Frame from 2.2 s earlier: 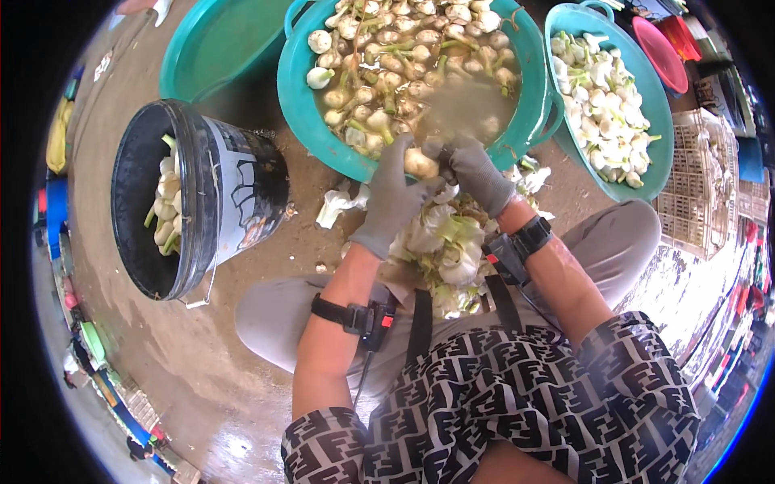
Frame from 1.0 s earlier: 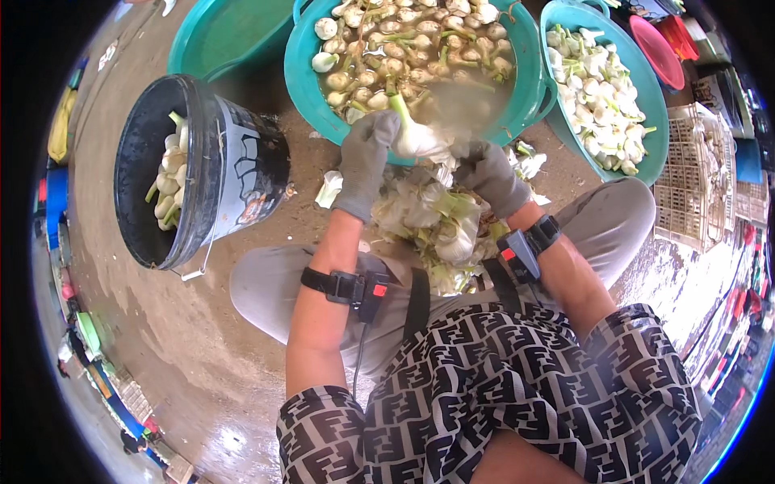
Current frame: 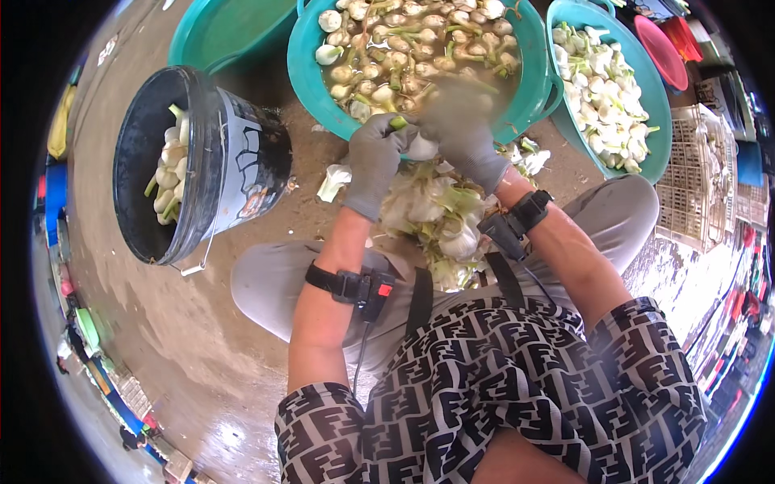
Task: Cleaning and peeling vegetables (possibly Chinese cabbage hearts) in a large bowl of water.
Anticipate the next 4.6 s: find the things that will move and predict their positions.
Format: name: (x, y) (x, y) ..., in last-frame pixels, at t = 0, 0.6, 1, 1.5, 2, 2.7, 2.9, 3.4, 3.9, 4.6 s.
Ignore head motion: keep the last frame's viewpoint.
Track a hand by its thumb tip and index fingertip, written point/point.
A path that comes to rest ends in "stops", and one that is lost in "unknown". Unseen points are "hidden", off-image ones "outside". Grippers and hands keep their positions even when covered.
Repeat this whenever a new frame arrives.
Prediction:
garlic bulb with green stem: (419, 143) (283, 70) hidden hidden hidden hidden hidden hidden hidden hidden
garlic bulb with green stem: hidden hidden hidden (430, 136) (442, 132) (440, 133) (440, 129) (436, 127) (443, 117) (375, 101)
left hand: (410, 128)/(411, 122) (243, 93)/(254, 65) (282, 88)/(309, 73) (436, 142)/(432, 111) (432, 146)/(431, 125) (429, 141)/(423, 133) (430, 139)/(425, 132) (439, 149)/(430, 138) (447, 165)/(442, 161) (392, 114)/(367, 92)
right hand: (432, 129)/(427, 122) (458, 175)/(449, 167) (461, 118)/(452, 111) (458, 130)/(447, 117) (467, 122)/(459, 117) (465, 123)/(456, 117) (465, 116)/(462, 115) (446, 134)/(448, 126) (470, 103)/(462, 106) (438, 96)/(432, 98)

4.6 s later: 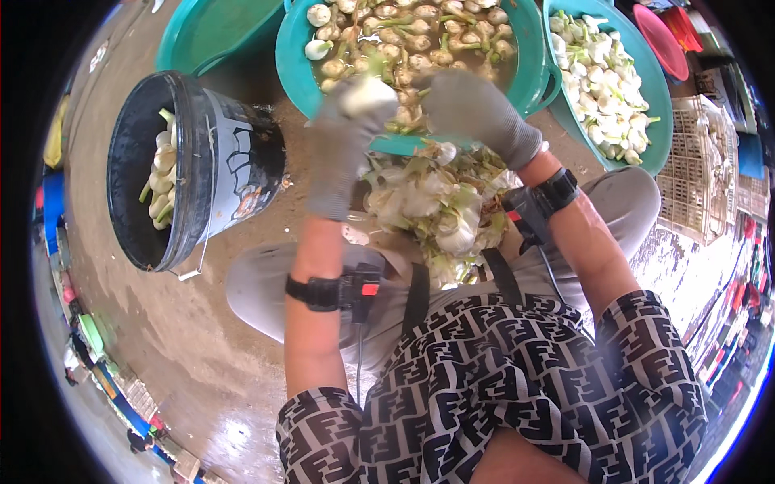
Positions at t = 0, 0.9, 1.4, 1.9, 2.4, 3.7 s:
garlic bulb with green stem: hidden (391, 99) (404, 116) (390, 107) (388, 104) (444, 144)
left hand: (386, 110)/(360, 87) (381, 110)/(349, 73) (422, 139)/(407, 90) (377, 92)/(402, 100) (393, 100)/(399, 105) (428, 138)/(433, 121)
right hand: (434, 90)/(428, 92) (415, 94)/(413, 87) (416, 106)/(417, 111) (419, 122)/(415, 114) (418, 111)/(421, 95) (435, 123)/(435, 113)

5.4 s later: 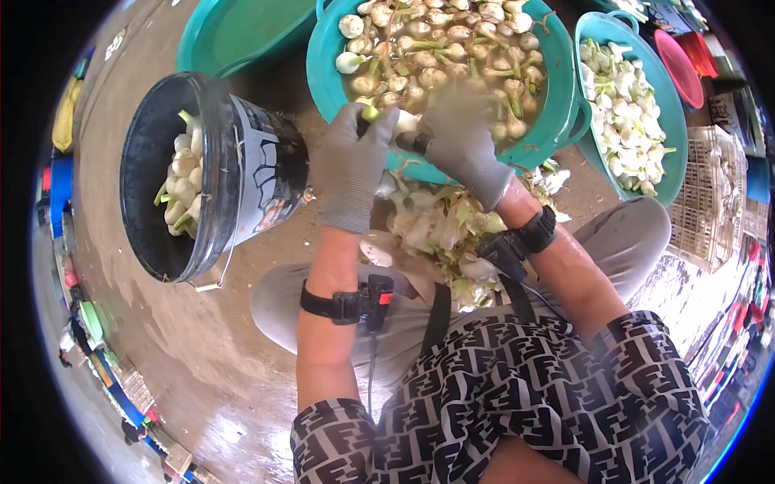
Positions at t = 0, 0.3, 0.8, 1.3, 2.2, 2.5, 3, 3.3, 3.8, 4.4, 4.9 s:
garlic bulb with green stem: (403, 122) (394, 125) (169, 147) stops
garlic bulb with green stem: hidden hidden hidden (421, 128) (447, 144) (438, 137) (456, 136) (459, 132) (458, 147) (473, 156) hidden
left hand: (389, 113)/(374, 120) (364, 101)/(366, 113) (267, 93)/(304, 74) (437, 147)/(422, 107) (435, 115)/(448, 128) (419, 108)/(445, 133) (440, 117)/(446, 129) (449, 115)/(439, 115) (443, 139)/(441, 132) (447, 134)/(447, 131) (438, 112)/(443, 114)
right hand: (416, 136)/(426, 126) (440, 134)/(443, 127) (428, 139)/(433, 133) (450, 142)/(447, 131) (464, 139)/(462, 136) (460, 155)/(457, 138) (479, 148)/(478, 137) (475, 161)/(470, 149) (484, 164)/(487, 153) (486, 171)/(480, 158) (479, 134)/(477, 117)

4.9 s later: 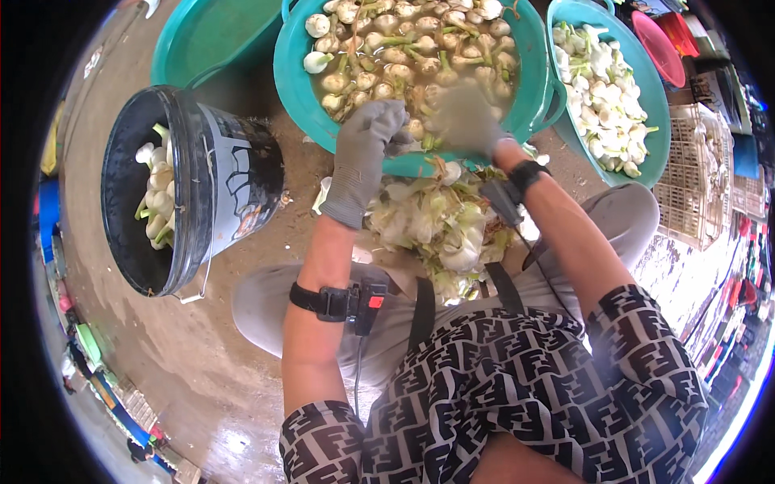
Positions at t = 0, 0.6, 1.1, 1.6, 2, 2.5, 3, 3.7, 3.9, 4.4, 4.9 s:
garlic bulb with green stem: hidden (412, 132) (428, 141) (415, 141) (408, 133) (410, 140) (409, 122) hidden hidden hidden hidden
garlic bulb with green stem: hidden hidden hidden hidden hidden hidden hidden hidden hidden (439, 133) (424, 141)
small dark-handled knife: hidden (438, 160) (454, 157) hidden hidden hidden (457, 193) hidden hidden hidden hidden
left hand: (395, 108)/(402, 109) (434, 151)/(410, 121) (439, 164)/(428, 121) (414, 130)/(419, 126) (410, 124)/(414, 132) (411, 127)/(394, 122) (388, 118)/(396, 109) (459, 228)/(451, 212) (468, 189)/(457, 173) (444, 161)/(418, 119) (446, 157)/(422, 121)
right hand: (448, 126)/(444, 109) (426, 161)/(415, 144) (436, 135)/(447, 137) (436, 151)/(434, 142) (428, 151)/(428, 140) (429, 149)/(430, 146) (463, 190)/(446, 179) (581, 82)/(555, 69) (486, 103)/(488, 95) (447, 131)/(444, 123) (448, 139)/(439, 138)

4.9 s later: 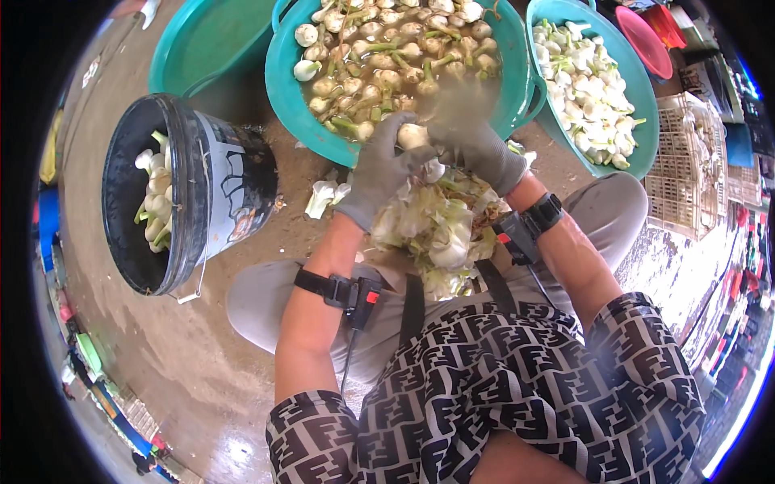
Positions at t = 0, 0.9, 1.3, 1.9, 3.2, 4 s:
garlic bulb with green stem: (413, 137) (402, 139) (403, 145) (363, 117) hidden hidden
garlic bulb with green stem: hidden hidden hidden hidden (412, 131) (397, 122)
left hand: (434, 151)/(411, 118) (384, 117)/(406, 137) (397, 128)/(386, 122) (332, 118)/(351, 113) (434, 152)/(407, 110) (387, 111)/(403, 130)
right hand: (436, 134)/(428, 134) (438, 171)/(439, 161) (425, 152)/(422, 147) (449, 205)/(445, 190) (422, 117)/(423, 130) (415, 141)/(415, 129)

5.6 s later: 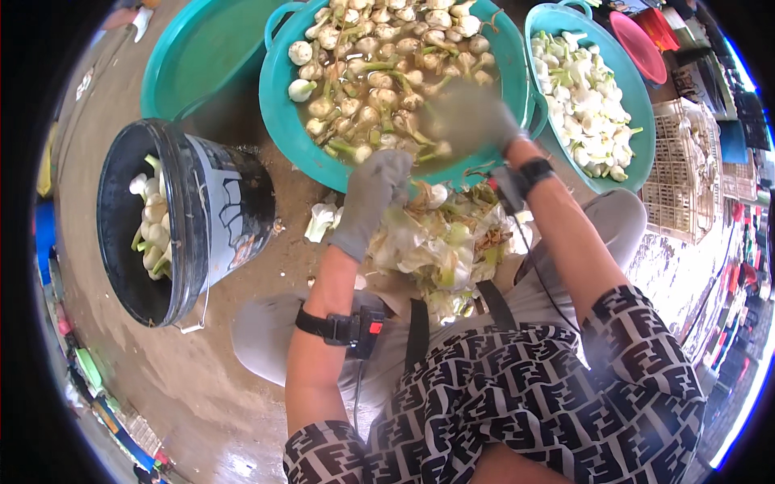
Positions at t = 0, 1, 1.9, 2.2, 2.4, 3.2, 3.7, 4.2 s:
garlic bulb with green stem: hidden (398, 170) (380, 172) (391, 171) (395, 170) (355, 152) (123, 230) hidden
left hand: (400, 153)/(407, 159) (421, 188)/(392, 144) (356, 149)/(385, 161) (380, 154)/(364, 159) (381, 162)/(377, 166) (327, 153)/(344, 145) (167, 193)/(205, 135) (297, 121)/(320, 112)
right hand: (470, 117)/(469, 113) (412, 157)/(414, 168) (415, 190)/(405, 178) (414, 186)/(409, 179) (433, 186)/(431, 179) (400, 175)/(401, 171) (405, 142)/(400, 142) (429, 130)/(430, 118)

